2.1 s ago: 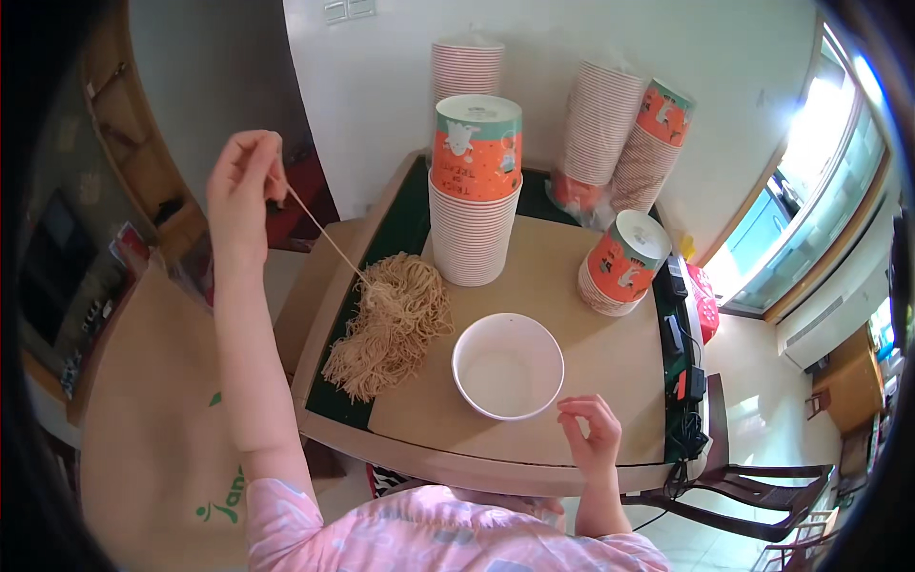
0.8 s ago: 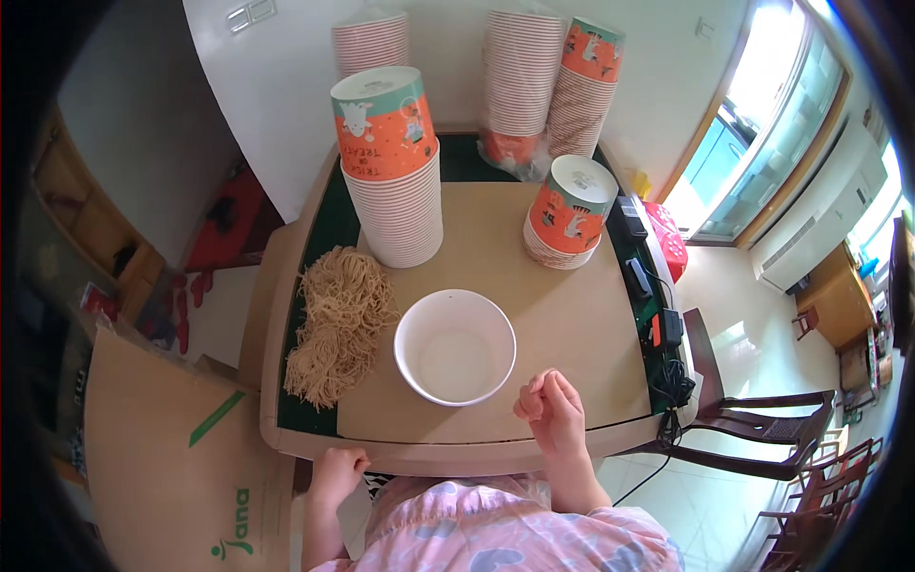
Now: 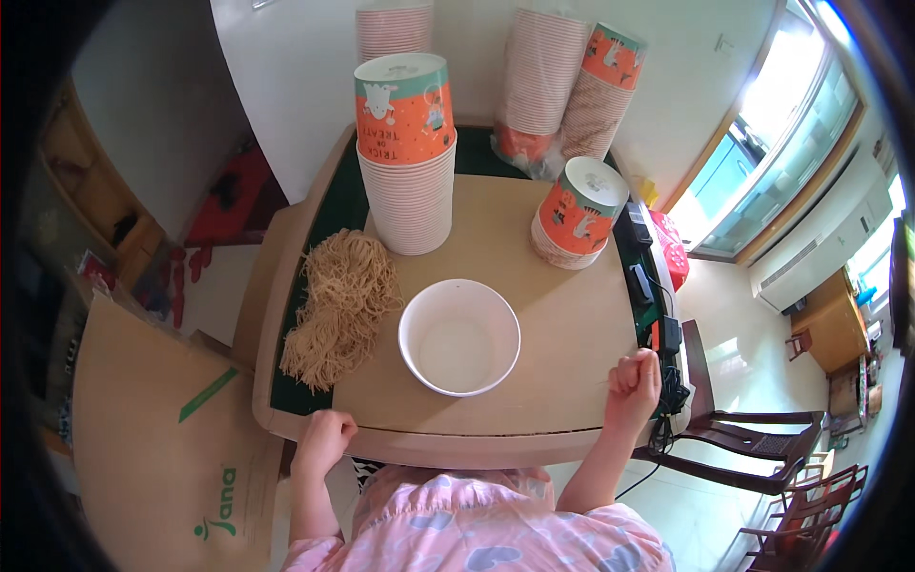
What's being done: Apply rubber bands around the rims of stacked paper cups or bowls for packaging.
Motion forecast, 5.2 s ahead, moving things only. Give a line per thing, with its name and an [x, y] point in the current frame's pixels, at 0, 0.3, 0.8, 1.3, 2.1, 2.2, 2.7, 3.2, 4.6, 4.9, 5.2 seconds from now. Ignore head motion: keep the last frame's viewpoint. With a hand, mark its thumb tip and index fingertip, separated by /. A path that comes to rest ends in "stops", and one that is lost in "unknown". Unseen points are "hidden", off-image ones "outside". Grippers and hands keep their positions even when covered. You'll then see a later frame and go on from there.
orange paper bucket with white interior: [459, 337] [461, 337] [444, 327] [443, 327] [445, 328] [445, 328] [447, 329] [441, 326] [425, 336] stops
strand of tan twine: hidden [491, 410] [488, 406] [488, 406] [488, 406] [488, 408] [488, 409] [495, 403] [490, 389] [490, 387] [487, 382]
left hand: [353, 432]/[351, 430] [439, 392]/[446, 378] [454, 372]/[456, 363] [453, 375]/[457, 365] [453, 379]/[460, 367] [454, 379]/[461, 367] [468, 382]/[471, 374] [482, 360]/[491, 349] [480, 332]/[477, 303] [478, 323]/[481, 313] [480, 336]/[486, 327]
right hand: [653, 354]/[637, 361] [515, 389]/[502, 404] [483, 370]/[471, 376] [481, 372]/[472, 381] [482, 373]/[473, 380] [482, 372]/[473, 379] [489, 370]/[478, 377] [495, 363]/[490, 372] [484, 345]/[486, 333] [487, 345]/[492, 335] [492, 341]/[491, 335]

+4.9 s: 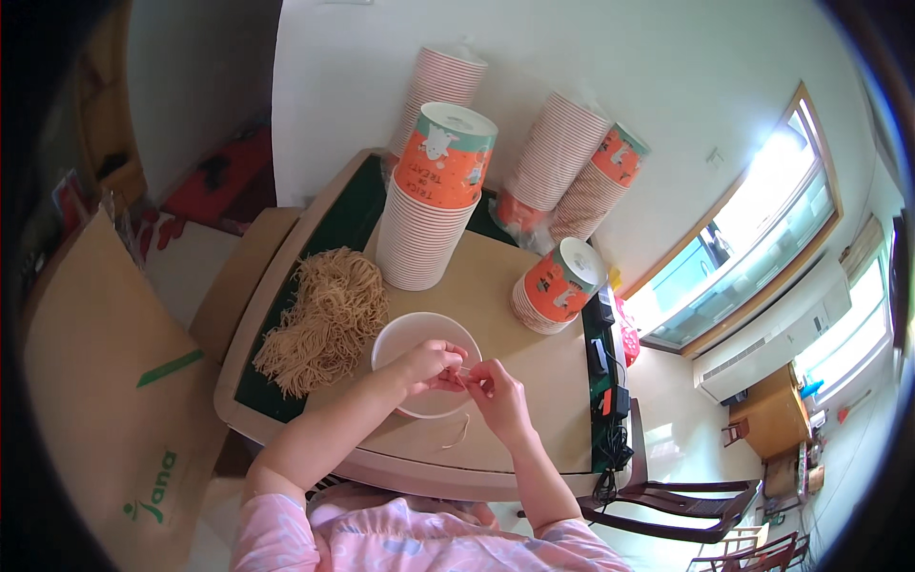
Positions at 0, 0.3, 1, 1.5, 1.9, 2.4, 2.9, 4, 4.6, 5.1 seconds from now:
strand of tan twine: [465, 422] [462, 417] [459, 405] [461, 404] [462, 403] [459, 418] [454, 422] [453, 421] [451, 424] [451, 428]
left hand: [463, 363]/[464, 355] [461, 374]/[466, 368] [477, 384]/[476, 382] [479, 384]/[477, 382] [480, 378]/[473, 377] [479, 357]/[467, 380] [476, 379]/[465, 385] [476, 374]/[465, 376] [477, 390]/[476, 388] [473, 397]/[470, 393]
right hand: [469, 383]/[475, 375] [474, 381]/[474, 376] [489, 380]/[488, 366] [491, 375]/[491, 373] [492, 374]/[496, 375] [479, 383]/[485, 378] [468, 392]/[471, 385] [472, 390]/[477, 385] [485, 380]/[484, 378] [480, 393]/[474, 388]

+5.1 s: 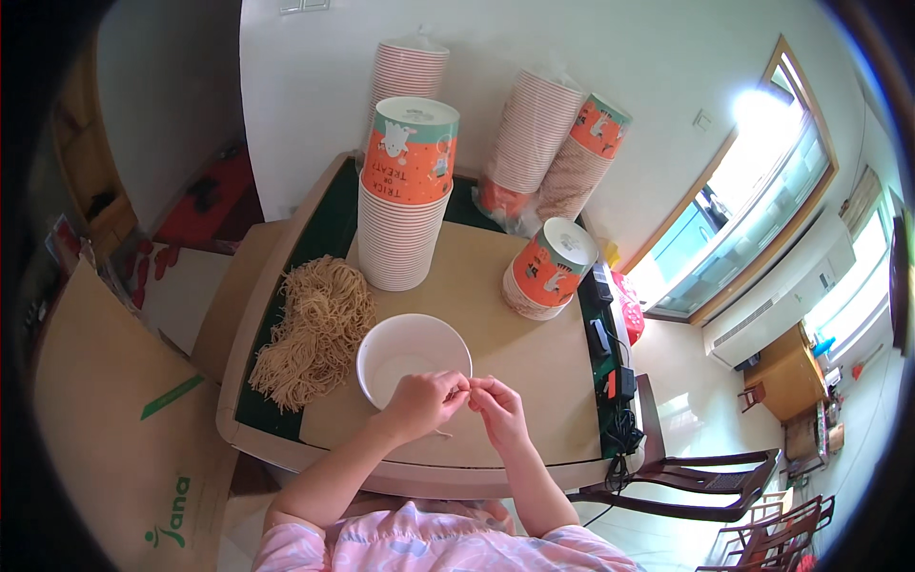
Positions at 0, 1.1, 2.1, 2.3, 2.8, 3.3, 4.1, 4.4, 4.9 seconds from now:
strand of tan twine: [446, 429] [441, 429] [444, 404] [444, 403] [440, 382] stops
left hand: [465, 395]/[461, 392] [457, 385]/[453, 382] [443, 378]/[442, 376] [443, 378]/[441, 377] [437, 374]/[434, 373] [436, 375]/[439, 366] [446, 375]/[441, 376] stops
right hand: [473, 390]/[467, 385] [467, 382]/[462, 381] [458, 392]/[458, 372] [456, 388]/[456, 374] stops

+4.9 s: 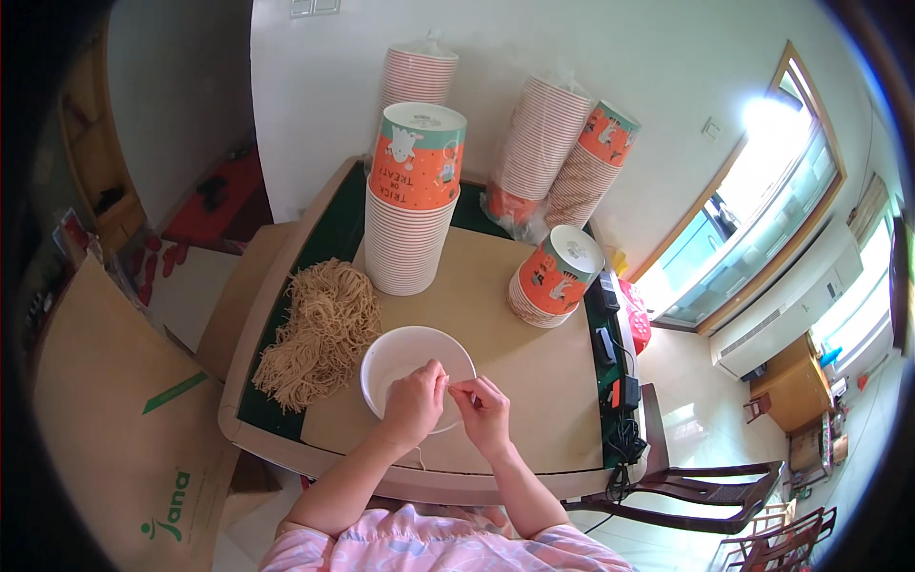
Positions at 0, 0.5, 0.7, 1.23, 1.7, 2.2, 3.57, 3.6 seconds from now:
orange paper bucket with white interior: [417, 378] [417, 378] [417, 378] [417, 378] [419, 376] [476, 373] [468, 361] [468, 361]
strand of tan twine: [448, 388] [453, 386] [461, 388] [471, 396] [463, 390] [420, 354] [449, 387] [450, 387]
left hand: [445, 377]/[438, 380] [450, 383]/[440, 384] [459, 384]/[451, 384] [465, 393]/[463, 399] [445, 379]/[450, 393] [390, 372]/[409, 366] [455, 454]/[469, 451] [454, 453]/[469, 450]
right hand: [454, 391]/[456, 389] [457, 390]/[462, 384] [460, 392]/[465, 386] [471, 400]/[475, 397] [474, 404]/[479, 401] [481, 317]/[481, 314] [475, 437]/[465, 427] [474, 438]/[465, 428]

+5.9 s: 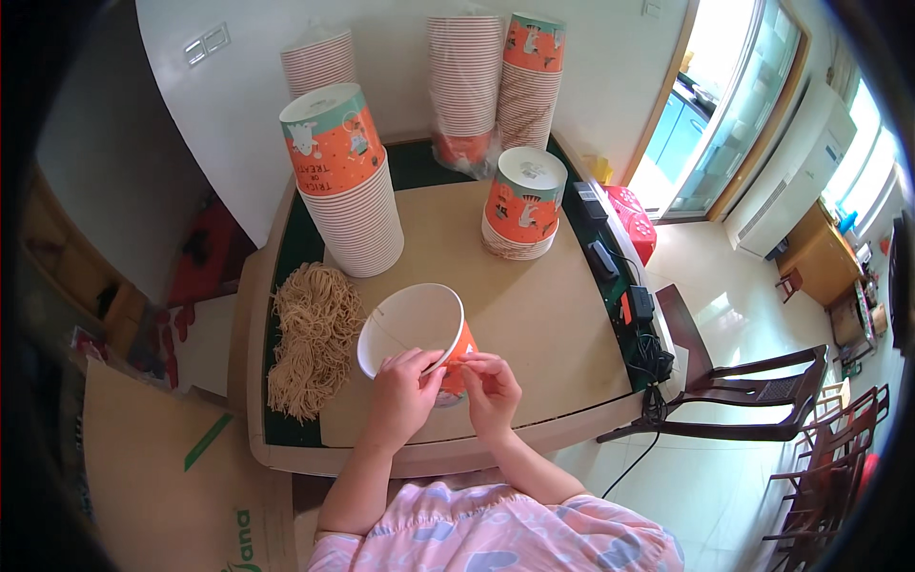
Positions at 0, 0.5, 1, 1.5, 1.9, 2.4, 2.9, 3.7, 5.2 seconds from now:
orange paper bucket with white interior: [419, 340] [423, 338] [421, 340] [413, 339] [392, 343] [370, 370] stops
strand of tan twine: [392, 333] [393, 332] [418, 350] [430, 347] [473, 376] [472, 371] [476, 370] [463, 360] [471, 362]
left hand: [442, 371]/[444, 357] [449, 369]/[448, 354] [468, 371]/[472, 356] [473, 363]/[477, 357] [468, 362]/[466, 359] [469, 363]/[463, 358] [471, 367]/[473, 359] [451, 358]/[449, 330] [471, 349]/[470, 371]
right hand: [464, 371]/[467, 367] [462, 369]/[467, 365] [482, 371]/[483, 366] [488, 367]/[490, 362] [491, 369]/[493, 361] [483, 376]/[479, 362] [483, 374]/[479, 361] [472, 364]/[468, 345] [472, 369]/[476, 357]

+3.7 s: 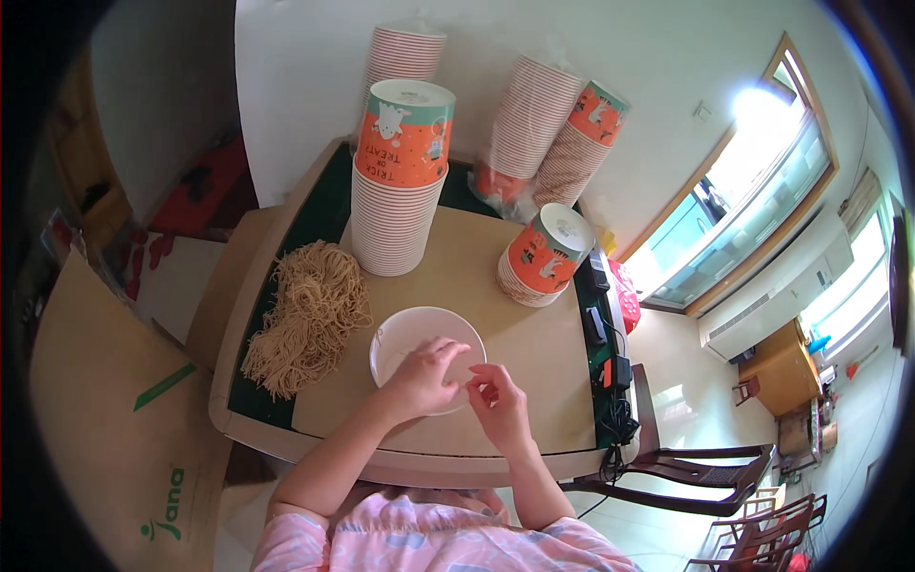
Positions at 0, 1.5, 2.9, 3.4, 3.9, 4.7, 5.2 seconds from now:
strand of tan twine: [466, 382] [472, 385] [469, 396] [468, 399] [475, 393] [461, 404] [460, 402]
left hand: [455, 377]/[460, 351] [474, 374]/[468, 394] [473, 384]/[467, 399] [470, 402]/[458, 407] [474, 391]/[472, 399] [466, 412]/[463, 407] [463, 403]/[458, 401]
right hand: [473, 388]/[475, 370] [473, 392]/[480, 382] [457, 407]/[457, 400] [460, 410]/[458, 403] [471, 404]/[475, 401] [474, 400]/[491, 379] [468, 407]/[489, 381]

